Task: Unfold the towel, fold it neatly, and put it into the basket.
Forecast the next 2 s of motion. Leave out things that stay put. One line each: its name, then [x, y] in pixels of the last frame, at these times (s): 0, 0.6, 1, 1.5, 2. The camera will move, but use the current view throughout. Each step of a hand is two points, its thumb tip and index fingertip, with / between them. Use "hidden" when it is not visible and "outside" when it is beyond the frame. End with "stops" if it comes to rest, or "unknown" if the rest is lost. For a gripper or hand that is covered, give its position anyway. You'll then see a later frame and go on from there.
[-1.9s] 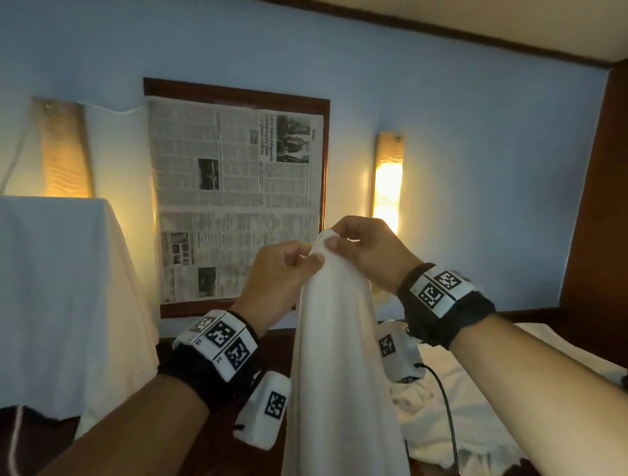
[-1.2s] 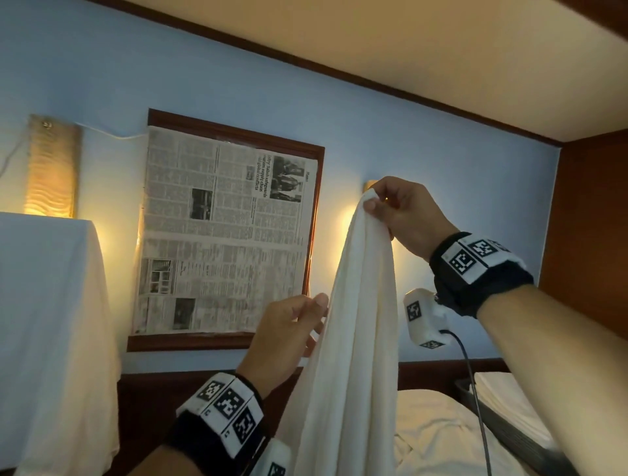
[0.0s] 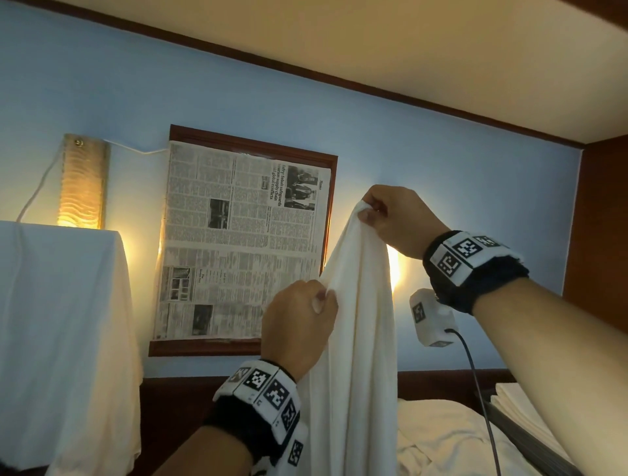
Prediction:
white hotel towel with gold lettering: [355, 358] [348, 373] [330, 430] [301, 462] [305, 453]
left hand: [330, 290]/[325, 306] [304, 346]/[301, 369] [307, 306]/[304, 329] [264, 380]/[264, 384] [217, 416]/[215, 444]
right hand: [360, 208]/[362, 209] [389, 207]/[390, 211] [341, 303]/[339, 299] [322, 299]/[326, 299] [343, 285]/[346, 287]

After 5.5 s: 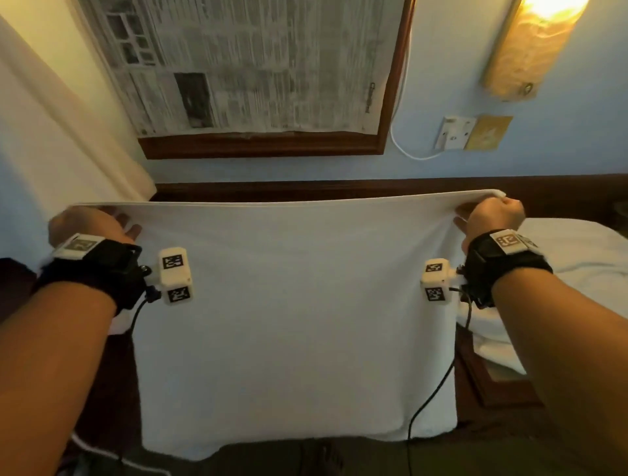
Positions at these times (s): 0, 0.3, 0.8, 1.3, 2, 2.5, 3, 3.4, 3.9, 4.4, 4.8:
white hotel towel with gold lettering: [297, 319] [309, 301] [306, 318] [299, 323] [301, 312] [298, 296] [294, 318] [298, 321] [301, 331] [302, 329] [303, 305]
left hand: [82, 208]/[96, 202] [176, 203]/[177, 205] [253, 300]/[237, 277] [251, 289]/[236, 269] [263, 303]/[246, 275] [253, 348]/[241, 324] [244, 443]/[236, 390] outside/[211, 430] [186, 446]/[199, 438] [190, 367]/[201, 363] [203, 307]/[210, 306]
right hand: [492, 207]/[492, 196] [422, 204]/[430, 199] [358, 297]/[370, 270] [364, 294]/[374, 271] [361, 315]/[372, 278] [371, 344]/[378, 312] [376, 422]/[378, 366] [430, 447]/[398, 403] [437, 416]/[423, 409] [431, 348]/[425, 354] [403, 287]/[398, 294]

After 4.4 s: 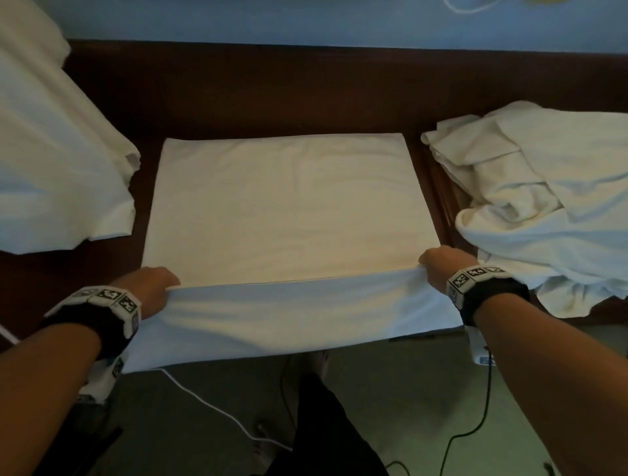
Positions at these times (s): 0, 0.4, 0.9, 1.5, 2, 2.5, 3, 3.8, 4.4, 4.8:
white hotel towel with gold lettering: [289, 245] [291, 217] [288, 213] [275, 246] [273, 246] [279, 265] [283, 257] [286, 241] [282, 278] [283, 283]
left hand: [159, 287]/[174, 282] [169, 218]/[179, 217] [218, 275]/[199, 251] [230, 291]/[204, 262] [230, 288]/[199, 261] [233, 297]/[216, 289] [203, 205]/[203, 180] [201, 182]/[180, 178] [220, 333]/[233, 290] [209, 364]/[234, 319]
right hand: [437, 267]/[428, 273] [411, 199]/[403, 206] [344, 246]/[352, 219] [294, 303]/[297, 266] [366, 260]/[376, 233] [366, 270]/[370, 257] [367, 193]/[353, 166] [378, 165]/[385, 162] [401, 307]/[387, 273] [422, 324]/[389, 284]

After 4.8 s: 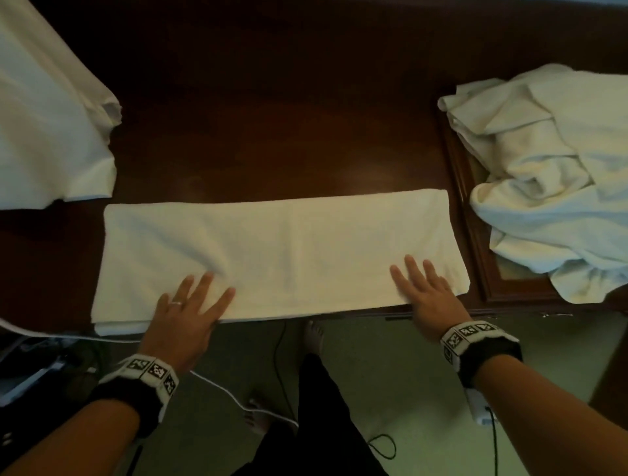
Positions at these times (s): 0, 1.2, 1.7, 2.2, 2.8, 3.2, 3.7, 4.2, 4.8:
white hotel towel with gold lettering: [280, 257] [282, 228] [269, 231] [271, 234] [302, 220] [381, 162] [333, 203] [364, 194] [363, 209]
left hand: [198, 340]/[226, 294] [198, 289]/[199, 252] [214, 276]/[209, 260] [323, 249]/[303, 212] [338, 237]/[319, 203] [304, 227]/[293, 209] [236, 212]/[233, 199] [335, 245]/[341, 209] [296, 271]/[313, 257]
right hand: [429, 306]/[396, 263] [332, 277]/[300, 246] [401, 269]/[381, 250] [427, 235]/[440, 222] [445, 179]/[449, 172] [488, 66]/[493, 45] [311, 260]/[301, 237] [379, 236]/[376, 220] [391, 298]/[391, 279]

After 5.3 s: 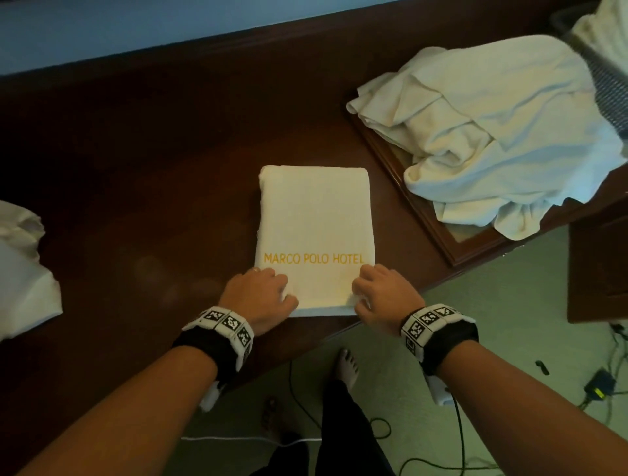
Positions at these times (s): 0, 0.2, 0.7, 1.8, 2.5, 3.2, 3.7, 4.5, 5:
white hotel towel with gold lettering: [316, 236] [314, 231] [314, 230] [312, 231] [314, 240] [354, 214] outside outside outside
left hand: [295, 291]/[281, 289] [294, 293]/[283, 256] [268, 175]/[254, 184] [296, 245]/[279, 210] [288, 261]/[269, 262] [310, 204]/[290, 206] [564, 151]/[504, 93] outside outside
right hand: [354, 301]/[357, 292] [337, 297]/[336, 263] [344, 192]/[353, 185] [323, 250]/[334, 218] [340, 265]/[361, 257] [375, 212]/[388, 199] [609, 149]/[624, 111] outside outside

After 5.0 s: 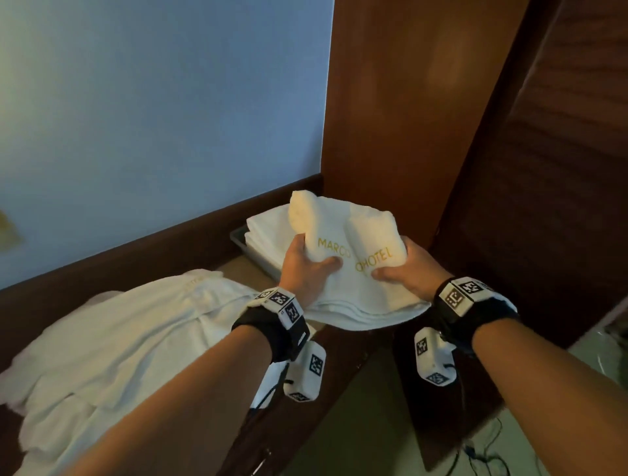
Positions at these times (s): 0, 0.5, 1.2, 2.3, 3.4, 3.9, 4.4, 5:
white hotel towel with gold lettering: [353, 260] [317, 205] [310, 209] [304, 217] [304, 224] stops
white hotel towel with gold lettering: [132, 353] [132, 353] [132, 353] [132, 353] [132, 353] [132, 353] [190, 360] [114, 323]
left hand: [339, 256]/[319, 238] [308, 210]/[290, 199] [307, 238]/[294, 235] [288, 228]/[266, 211] [301, 257]/[286, 250] [192, 301]/[179, 296] [168, 305]/[168, 308] outside
right hand: [372, 275]/[384, 244] [334, 214]/[337, 199] [328, 217]/[323, 213] [305, 215]/[287, 206] [318, 236]/[312, 226] [252, 273]/[252, 277] [226, 285]/[222, 286] [168, 232]/[171, 236]

